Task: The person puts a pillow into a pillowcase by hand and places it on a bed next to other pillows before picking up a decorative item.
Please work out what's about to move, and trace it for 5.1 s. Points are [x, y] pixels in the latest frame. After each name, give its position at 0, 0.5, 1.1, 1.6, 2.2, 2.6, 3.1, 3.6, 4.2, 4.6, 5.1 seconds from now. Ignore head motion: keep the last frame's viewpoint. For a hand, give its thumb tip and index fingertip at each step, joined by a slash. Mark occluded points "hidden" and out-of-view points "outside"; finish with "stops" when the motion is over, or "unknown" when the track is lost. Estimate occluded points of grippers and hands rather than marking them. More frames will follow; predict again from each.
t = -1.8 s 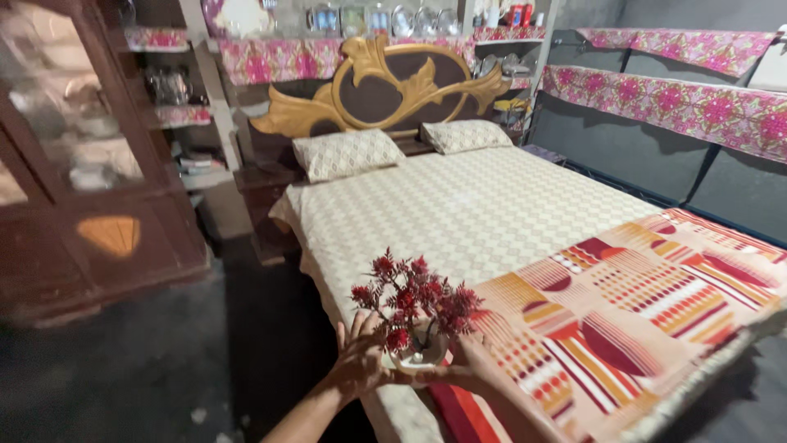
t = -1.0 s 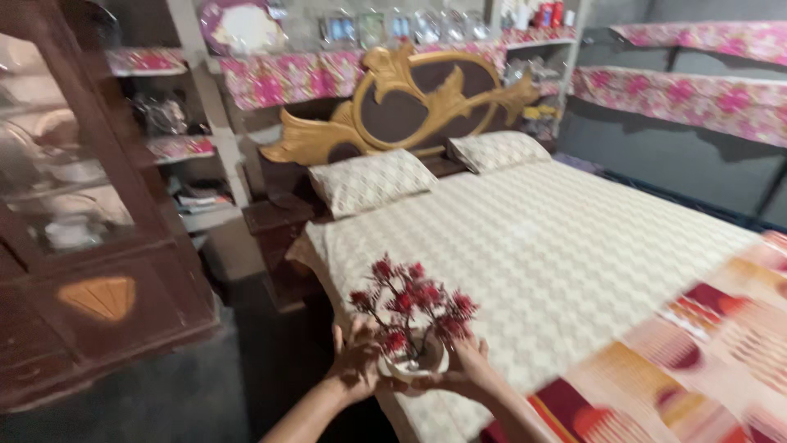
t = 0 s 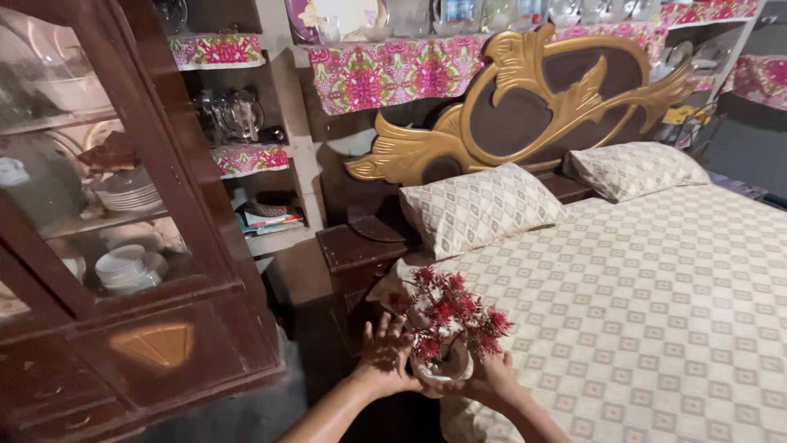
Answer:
small red artificial plant in a white pot: [444, 332] [394, 224] [360, 194] [344, 201] [345, 213] stops
left hand: [425, 391]/[412, 327] [397, 295]/[389, 254] [372, 258]/[364, 239] [352, 255]/[352, 235] [353, 260]/[355, 245] [351, 260]/[351, 250] [347, 266]/[343, 257] [337, 259]/[341, 240] [325, 235]/[325, 211] [297, 234]/[295, 206] [248, 263]/[249, 230]
right hand: [442, 390]/[458, 328] [407, 292]/[424, 253] [379, 262]/[385, 245] [358, 265]/[374, 245] [362, 275]/[380, 258] [367, 275]/[376, 273] [364, 270]/[375, 269] [379, 264]/[394, 251] [390, 244]/[405, 222] [370, 259]/[388, 232] [325, 292]/[338, 260]

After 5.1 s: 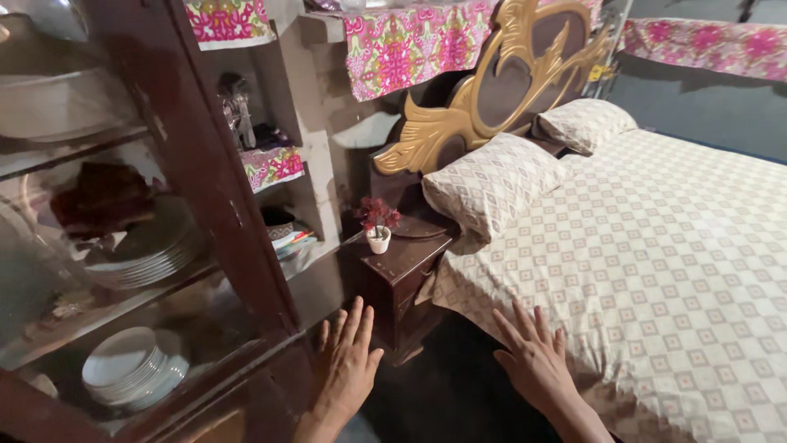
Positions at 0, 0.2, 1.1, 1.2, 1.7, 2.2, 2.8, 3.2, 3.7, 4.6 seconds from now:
left hand: [381, 352]/[368, 304] [386, 361]/[370, 313] [444, 387]/[427, 334] [452, 394]/[435, 339] [536, 438]/[527, 374] outside/[672, 435] outside [640, 423]/[629, 371] [583, 367]/[580, 333] [539, 376]/[538, 353]
right hand: [499, 355]/[498, 308] [498, 363]/[496, 313] [548, 413]/[550, 352] [563, 420]/[565, 358] outside/[700, 430] outside outside outside outside/[723, 441] [588, 412]/[604, 397]

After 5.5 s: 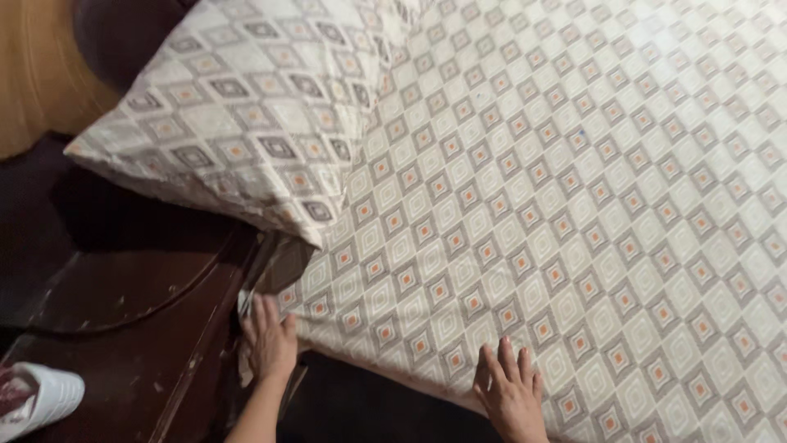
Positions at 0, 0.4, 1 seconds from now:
left hand: [298, 314]/[270, 291] [431, 363]/[430, 323] [500, 350]/[493, 315]
right hand: [476, 387]/[489, 342] [500, 368]/[527, 322] [719, 405]/outside

